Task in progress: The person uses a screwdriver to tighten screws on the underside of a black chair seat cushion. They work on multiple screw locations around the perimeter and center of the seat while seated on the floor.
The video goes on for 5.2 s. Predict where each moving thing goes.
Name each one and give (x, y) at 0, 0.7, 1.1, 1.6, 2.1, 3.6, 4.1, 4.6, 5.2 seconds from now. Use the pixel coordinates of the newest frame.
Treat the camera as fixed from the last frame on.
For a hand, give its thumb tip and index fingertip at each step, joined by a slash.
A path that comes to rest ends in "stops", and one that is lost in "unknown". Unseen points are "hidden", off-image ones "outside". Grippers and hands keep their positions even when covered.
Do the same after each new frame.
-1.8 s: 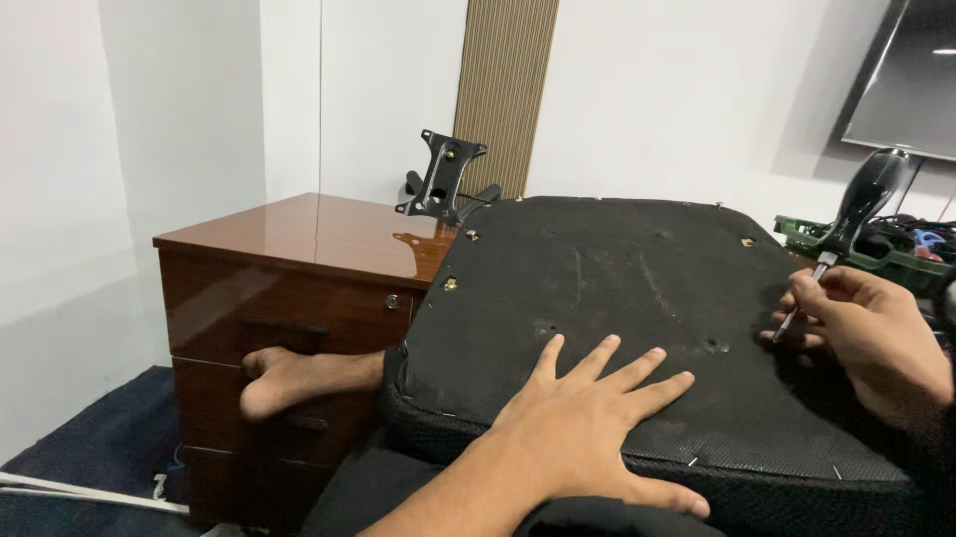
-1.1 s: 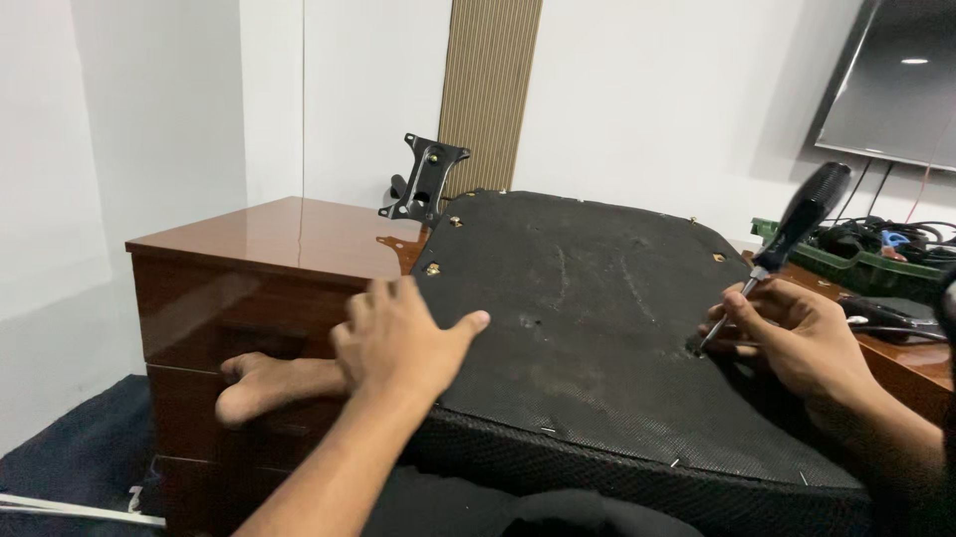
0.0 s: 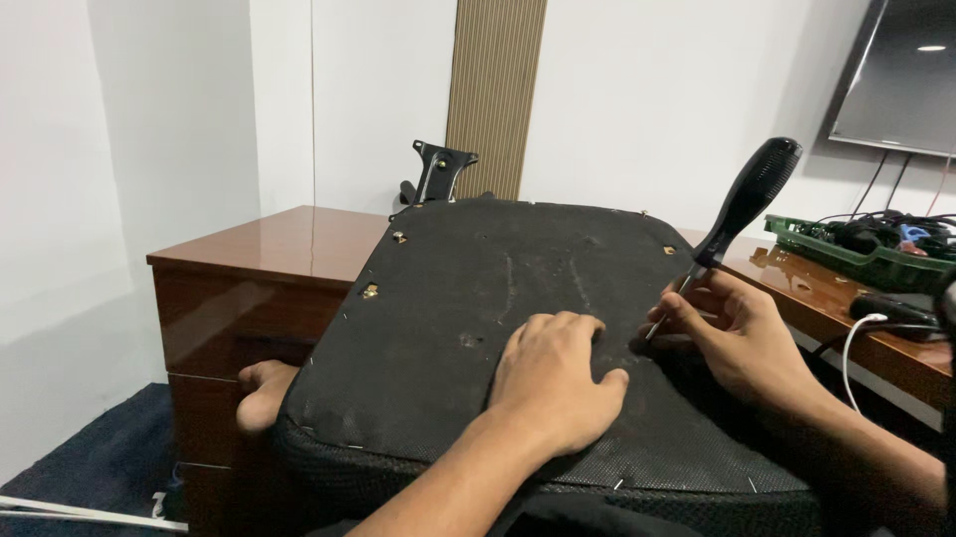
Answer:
black-handled screwdriver: (720, 239) (676, 255) (639, 261) (652, 259) (642, 258) (626, 256) stops
left hand: (624, 374)/(594, 320) (657, 315)/(647, 290) (648, 310)/(646, 296) (652, 305)/(647, 310) (655, 280)/(623, 264) (646, 272)/(629, 270) (644, 278)/(626, 269) (640, 279)/(623, 273) (631, 270)/(623, 281)
right hand: (673, 305)/(665, 304) (652, 323)/(640, 307) (645, 336)/(621, 314) (641, 333)/(640, 311) (643, 347)/(620, 300) (626, 329)/(628, 326) (629, 328)/(622, 319) stops

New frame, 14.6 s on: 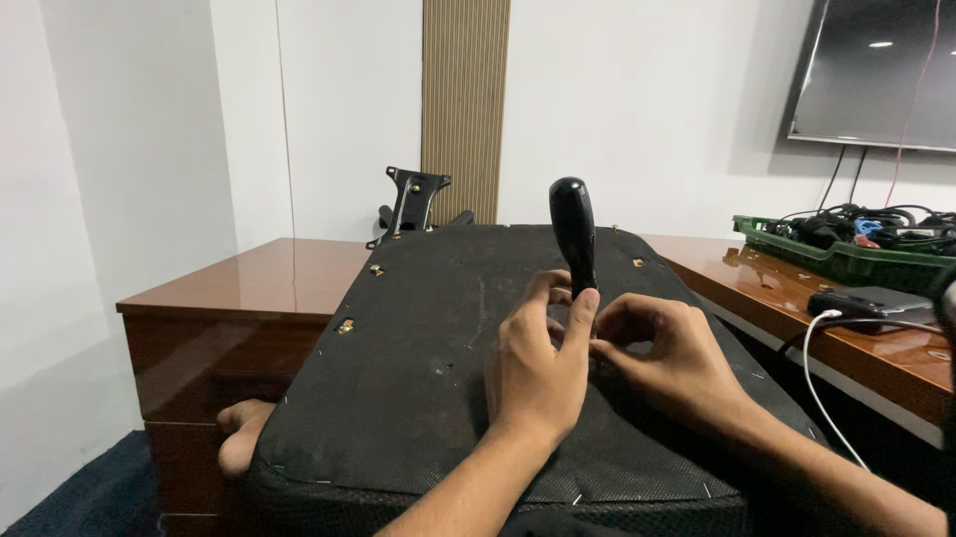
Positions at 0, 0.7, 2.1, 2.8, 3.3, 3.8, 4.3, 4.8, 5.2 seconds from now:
left hand: (593, 293)/(576, 296) (600, 297)/(570, 295) (599, 298)/(574, 284) (610, 307)/(571, 311) (601, 290)/(586, 296) (626, 310)/(581, 313) (612, 303)/(589, 304) (612, 303)/(587, 301) (602, 293)/(585, 295)

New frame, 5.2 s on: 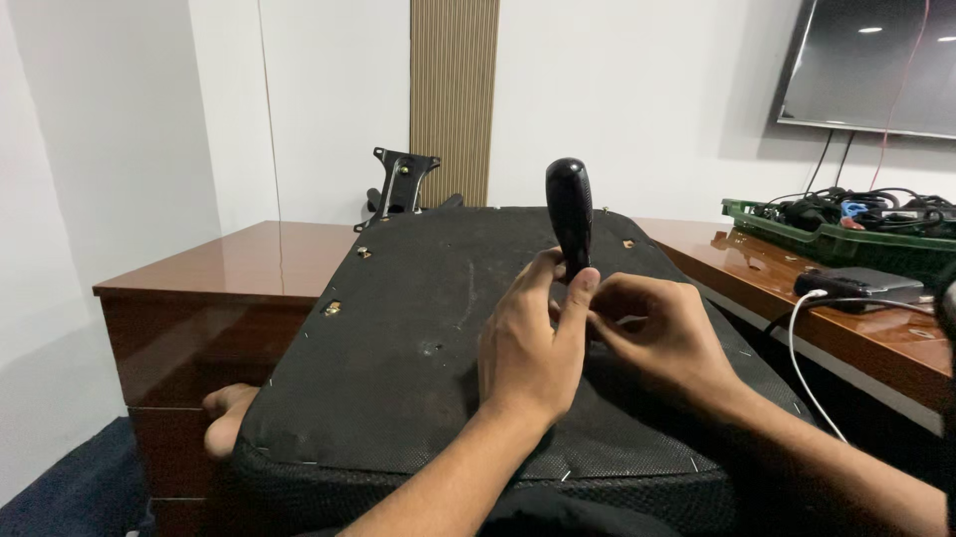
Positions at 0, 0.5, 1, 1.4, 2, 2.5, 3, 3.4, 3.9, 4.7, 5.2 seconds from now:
black-handled screwdriver: (575, 258) (585, 259) (580, 259) (580, 260) (576, 254) (577, 255) (580, 256) (578, 257) (578, 255) (604, 246) (705, 196)
left hand: (593, 272)/(576, 275) (604, 286)/(568, 280) (591, 276)/(574, 264) (600, 286)/(574, 282) (579, 280)/(573, 273) (602, 284)/(569, 275) (591, 269)/(576, 270) (603, 276)/(573, 264) (580, 274)/(564, 272) (576, 270)/(541, 248) (633, 361)/(607, 316)
right hand: (587, 321)/(581, 308) (587, 318)/(588, 306) (593, 331)/(573, 313) (583, 323)/(587, 319) (586, 326)/(573, 305) (580, 316)/(580, 325) (581, 326)/(574, 320) (583, 322)/(574, 318) (583, 320)/(568, 304) (605, 326)/(584, 282) (719, 231)/(707, 267)

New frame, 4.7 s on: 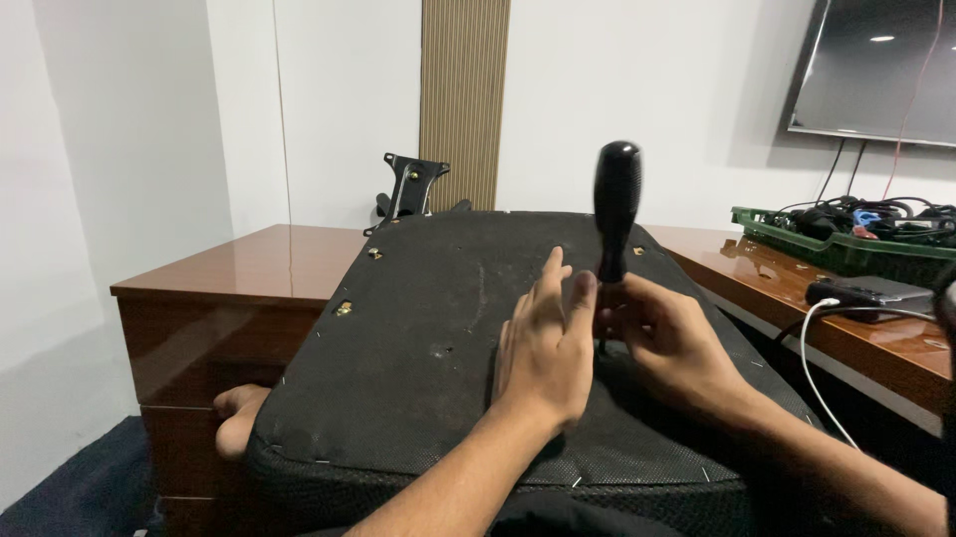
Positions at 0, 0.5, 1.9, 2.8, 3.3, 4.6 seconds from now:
black-handled screwdriver: (612, 254) (714, 205) (643, 270) (625, 265) (561, 290) (607, 257)
black chair seat cushion: (511, 324) (513, 328) (488, 328) (484, 332) (490, 315) (492, 318)
left hand: (585, 277)/(550, 255) (641, 369)/(615, 323) (756, 470)/(679, 391) (346, 396)/(200, 442) (337, 358)/(250, 391) (385, 362)/(283, 408)
right hand: (613, 333)/(592, 289) (728, 239)/(716, 275) (667, 293)/(664, 308) (649, 279)/(649, 294) (595, 301)/(605, 317) (632, 273)/(639, 270)

